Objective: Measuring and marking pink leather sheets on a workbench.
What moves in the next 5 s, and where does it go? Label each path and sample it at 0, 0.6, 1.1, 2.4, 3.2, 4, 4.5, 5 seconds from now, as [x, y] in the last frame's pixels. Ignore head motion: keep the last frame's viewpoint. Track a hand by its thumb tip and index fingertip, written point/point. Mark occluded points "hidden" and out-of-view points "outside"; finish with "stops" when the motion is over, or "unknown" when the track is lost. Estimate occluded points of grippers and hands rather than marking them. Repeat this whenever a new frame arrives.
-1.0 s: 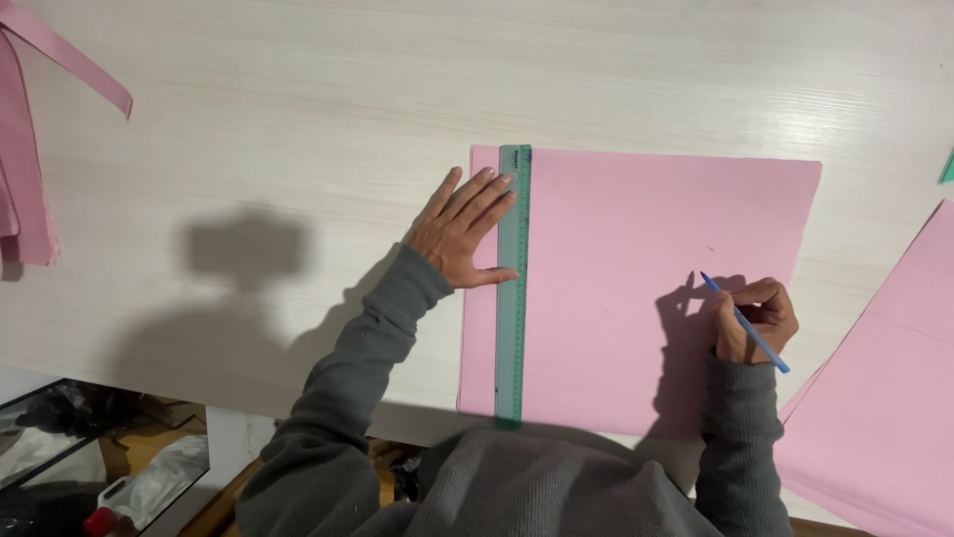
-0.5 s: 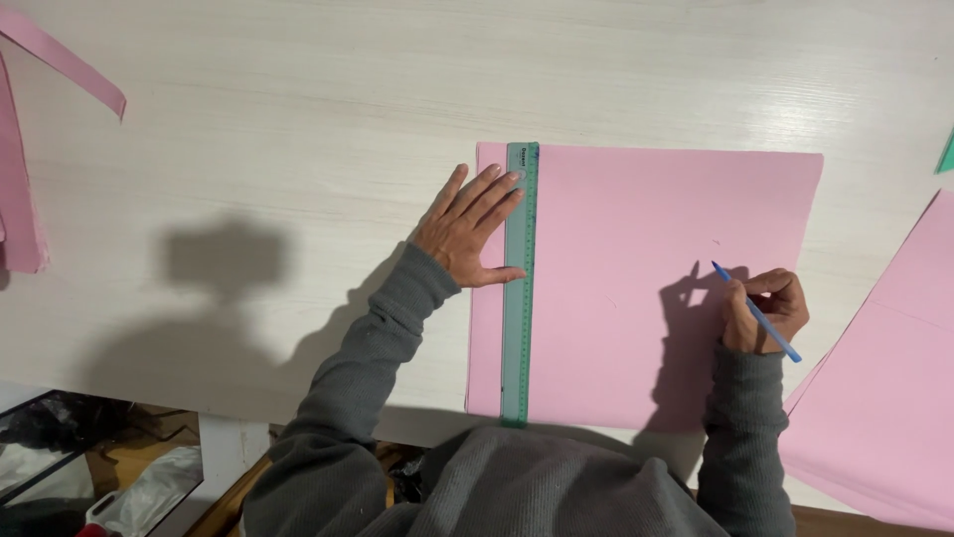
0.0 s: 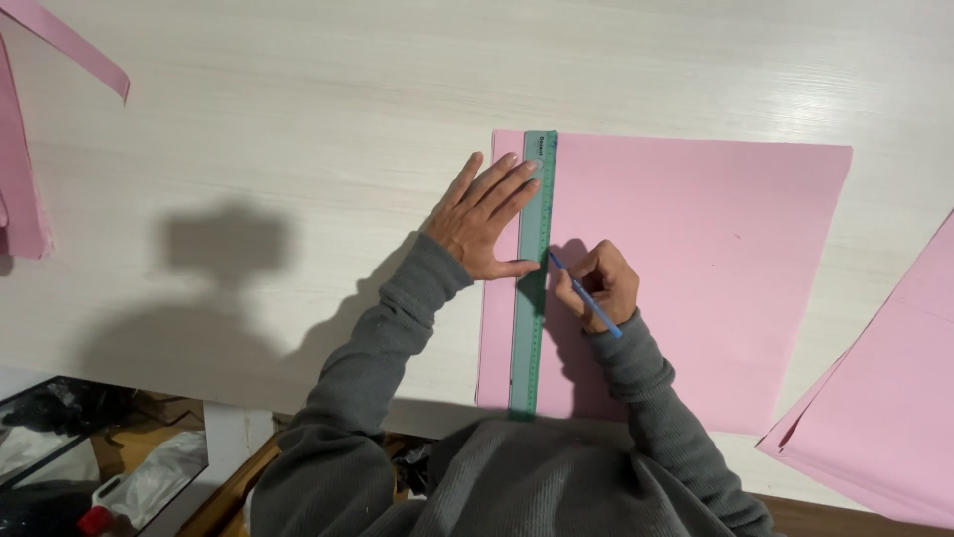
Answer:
green straight ruler: [531, 274] [534, 273] [539, 291] [648, 271] [649, 275] [652, 277] [644, 302] [620, 343]
blue pen: [584, 294] [586, 295] [695, 339] [728, 335] [656, 294] [721, 251] outside [799, 342]
left hand: [533, 271]/[534, 178] [534, 272]/[535, 177] [534, 287]/[507, 201] [599, 350]/[581, 284] [596, 348]/[571, 288] [602, 349]/[586, 284] [590, 356]/[576, 304] [548, 370]/[541, 345]
right hand: [563, 269]/[585, 276] [567, 270]/[589, 277] [675, 299]/[669, 286] [764, 317]/[758, 285] [641, 292]/[642, 274] [706, 255]/[722, 250] outside [747, 355]/[797, 351]

